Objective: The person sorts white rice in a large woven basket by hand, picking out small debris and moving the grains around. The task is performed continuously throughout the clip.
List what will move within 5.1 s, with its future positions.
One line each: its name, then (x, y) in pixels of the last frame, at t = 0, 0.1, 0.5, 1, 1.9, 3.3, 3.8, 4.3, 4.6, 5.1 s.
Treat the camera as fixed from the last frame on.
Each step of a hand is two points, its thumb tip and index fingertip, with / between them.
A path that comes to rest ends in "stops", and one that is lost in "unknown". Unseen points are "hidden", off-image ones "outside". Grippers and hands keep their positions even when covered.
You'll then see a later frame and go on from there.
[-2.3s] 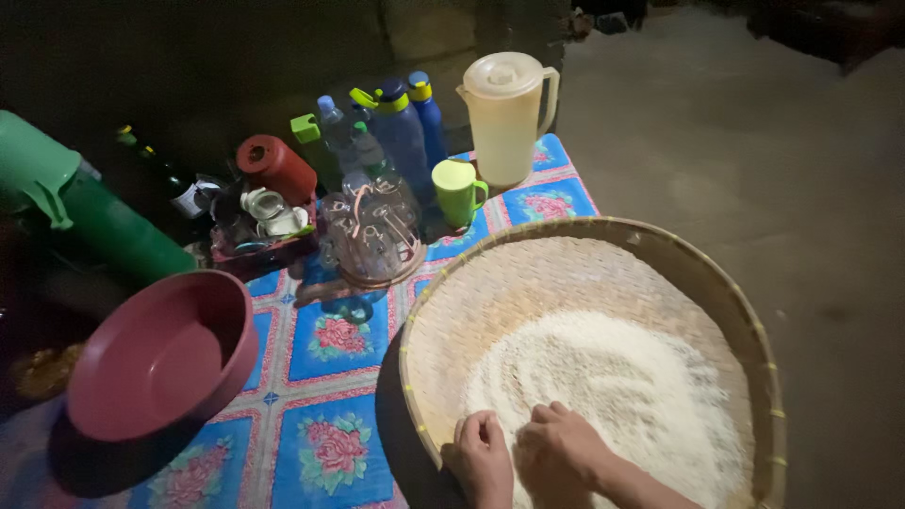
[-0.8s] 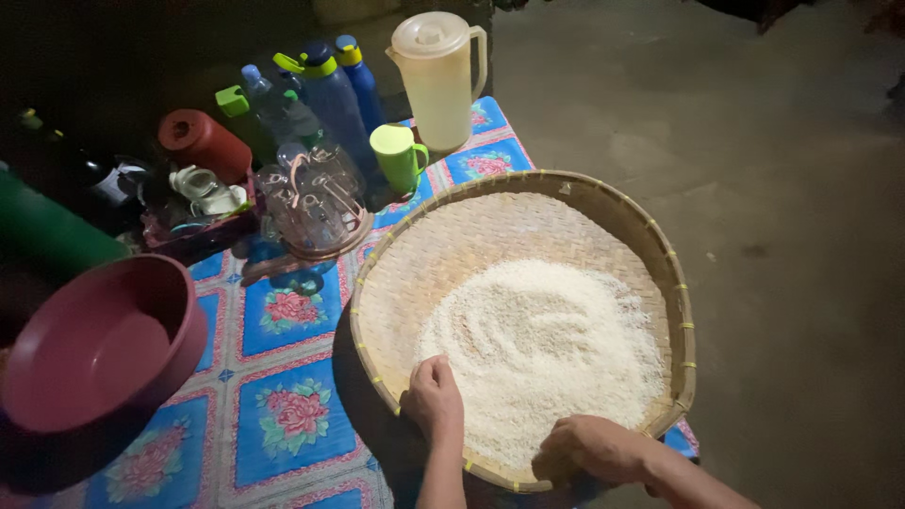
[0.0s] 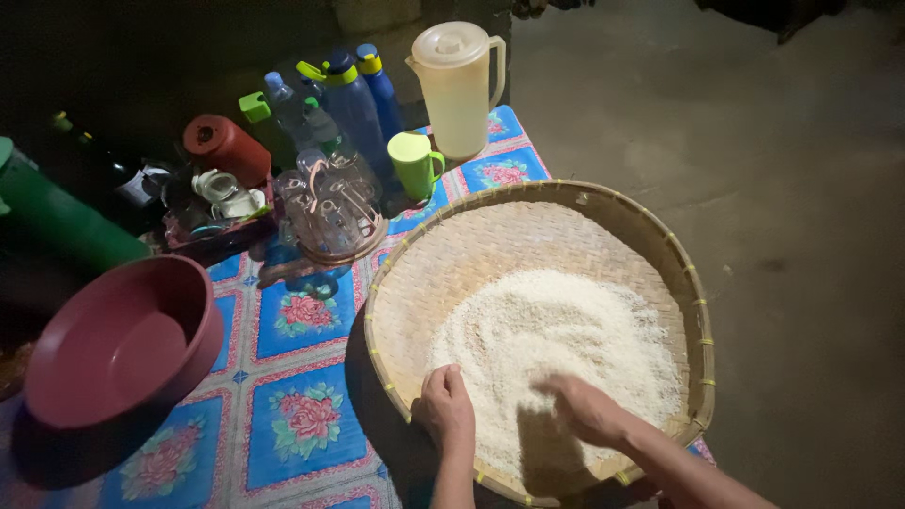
left hand: (451, 365)/(454, 370) (452, 366)/(455, 371) (451, 366)/(455, 374) (452, 369)/(456, 372) (437, 364)/(446, 365) stops
right hand: (558, 411)/(527, 387) (548, 446)/(524, 429) (521, 489)/(524, 492) (504, 411)/(490, 404) (470, 451)/(470, 445) (511, 300)/(501, 294) (474, 399)/(466, 376) (555, 405)/(543, 406) (595, 385)/(571, 388) (601, 395)/(593, 398)

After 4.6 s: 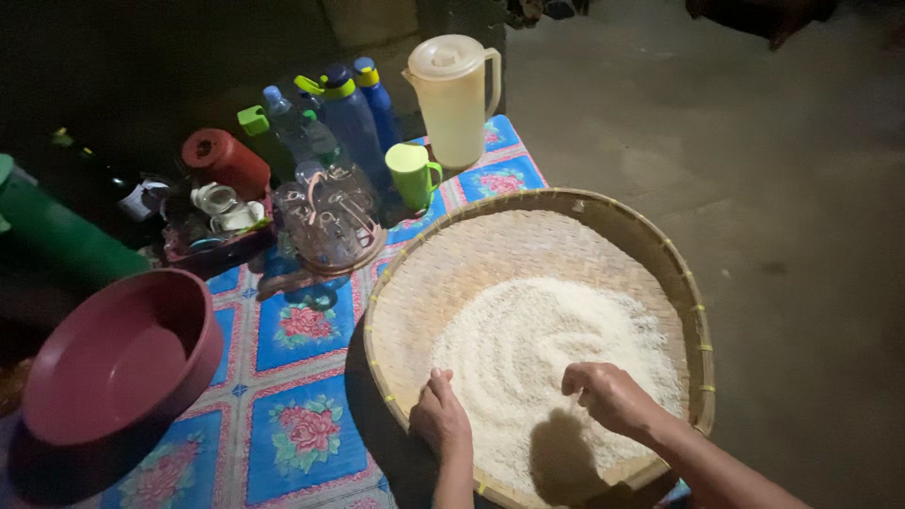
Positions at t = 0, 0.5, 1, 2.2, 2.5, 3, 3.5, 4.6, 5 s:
right hand: (592, 390)/(569, 393) (599, 399)/(591, 402) (634, 425)/(633, 428) (593, 390)/(587, 400) (595, 390)/(591, 401) (625, 419)/(627, 428) (578, 421)/(583, 415) (554, 433)/(546, 435) (609, 387)/(585, 388)

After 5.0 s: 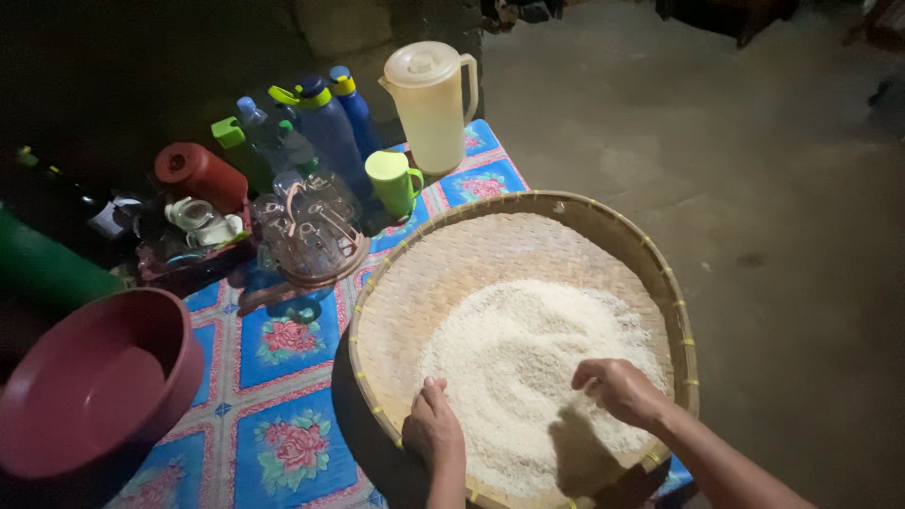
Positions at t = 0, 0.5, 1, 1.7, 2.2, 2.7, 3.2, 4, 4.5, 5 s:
right hand: (596, 386)/(573, 388) (516, 418)/(510, 427) (509, 426)/(505, 426) (503, 420)/(499, 431) (516, 405)/(515, 416) (525, 409)/(520, 409) (543, 394)/(516, 389) (545, 411)/(524, 391) (548, 414)/(525, 388) (551, 410)/(528, 384)

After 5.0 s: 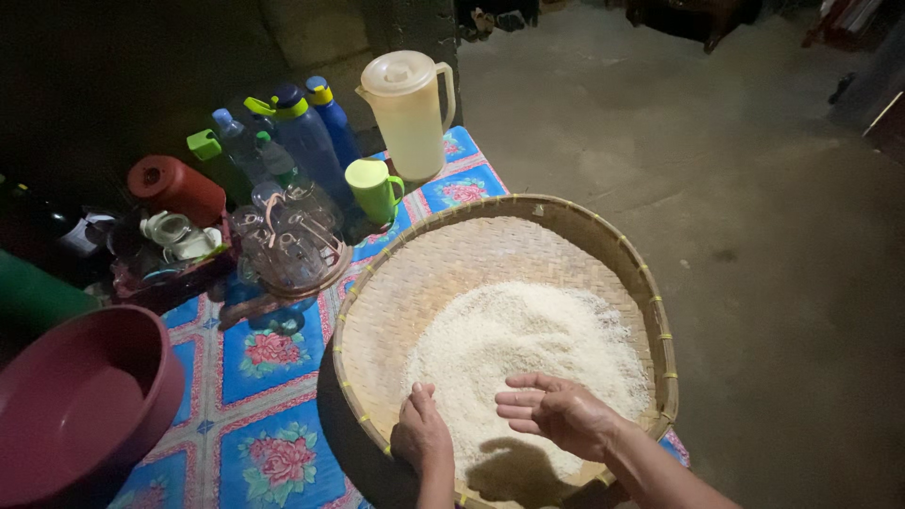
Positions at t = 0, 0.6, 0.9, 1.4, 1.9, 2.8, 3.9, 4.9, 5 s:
right hand: (534, 408)/(511, 383) (537, 393)/(512, 376) (539, 404)/(516, 370) (533, 405)/(516, 377) (555, 381)/(538, 373) (571, 394)/(566, 398) (540, 427)/(539, 433) (537, 406)/(527, 410) (539, 406)/(525, 411)

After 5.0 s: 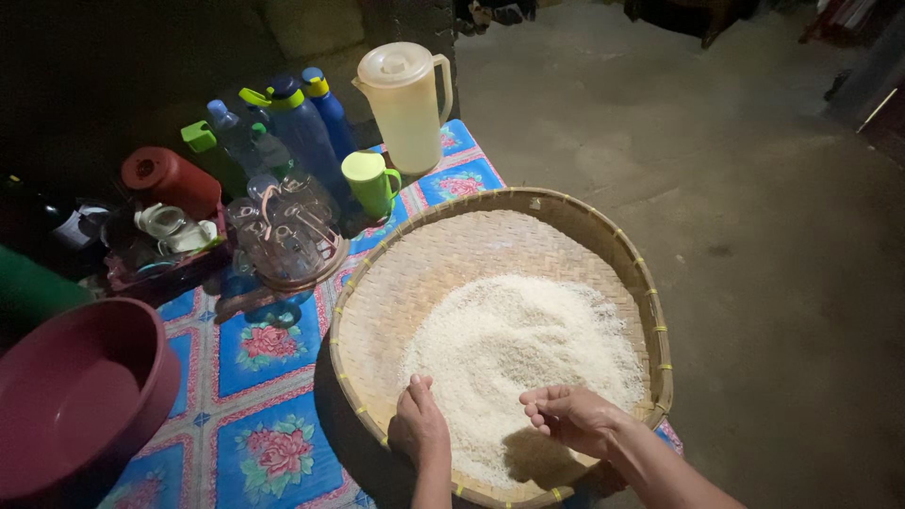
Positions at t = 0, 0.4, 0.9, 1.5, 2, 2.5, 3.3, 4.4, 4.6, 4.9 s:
right hand: (538, 398)/(524, 403) (541, 399)/(522, 395) (543, 392)/(528, 391) (538, 406)/(525, 404) (531, 415)/(517, 411) (523, 408)/(516, 409) (514, 402)/(516, 410) (537, 396)/(520, 394) (540, 408)/(516, 389) (534, 394)/(516, 389)

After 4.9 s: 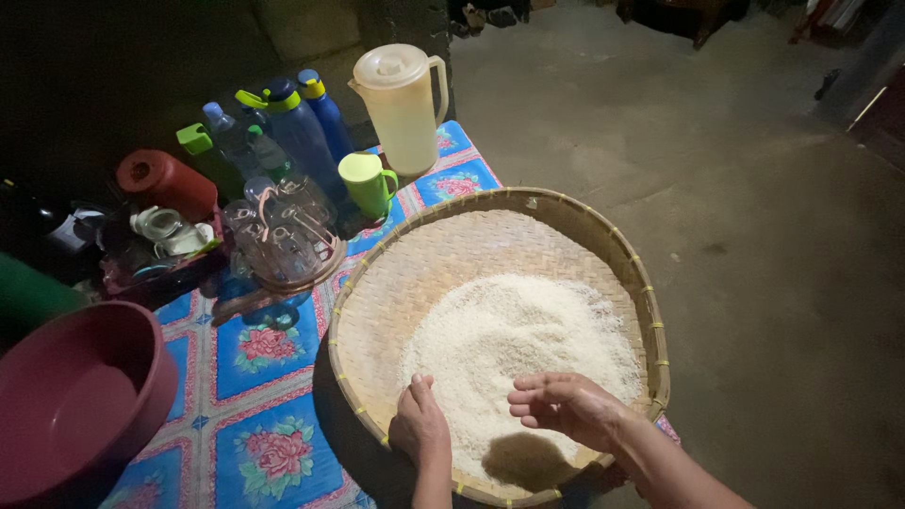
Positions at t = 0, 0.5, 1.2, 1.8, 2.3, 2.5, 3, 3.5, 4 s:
right hand: (536, 393)/(518, 388) (574, 397)/(557, 393) (704, 347)/(694, 319) (601, 376)/(603, 370) (527, 391)/(534, 381) (501, 411)/(490, 399) (547, 422)/(551, 427) (601, 378)/(581, 378) (564, 396)/(558, 383)

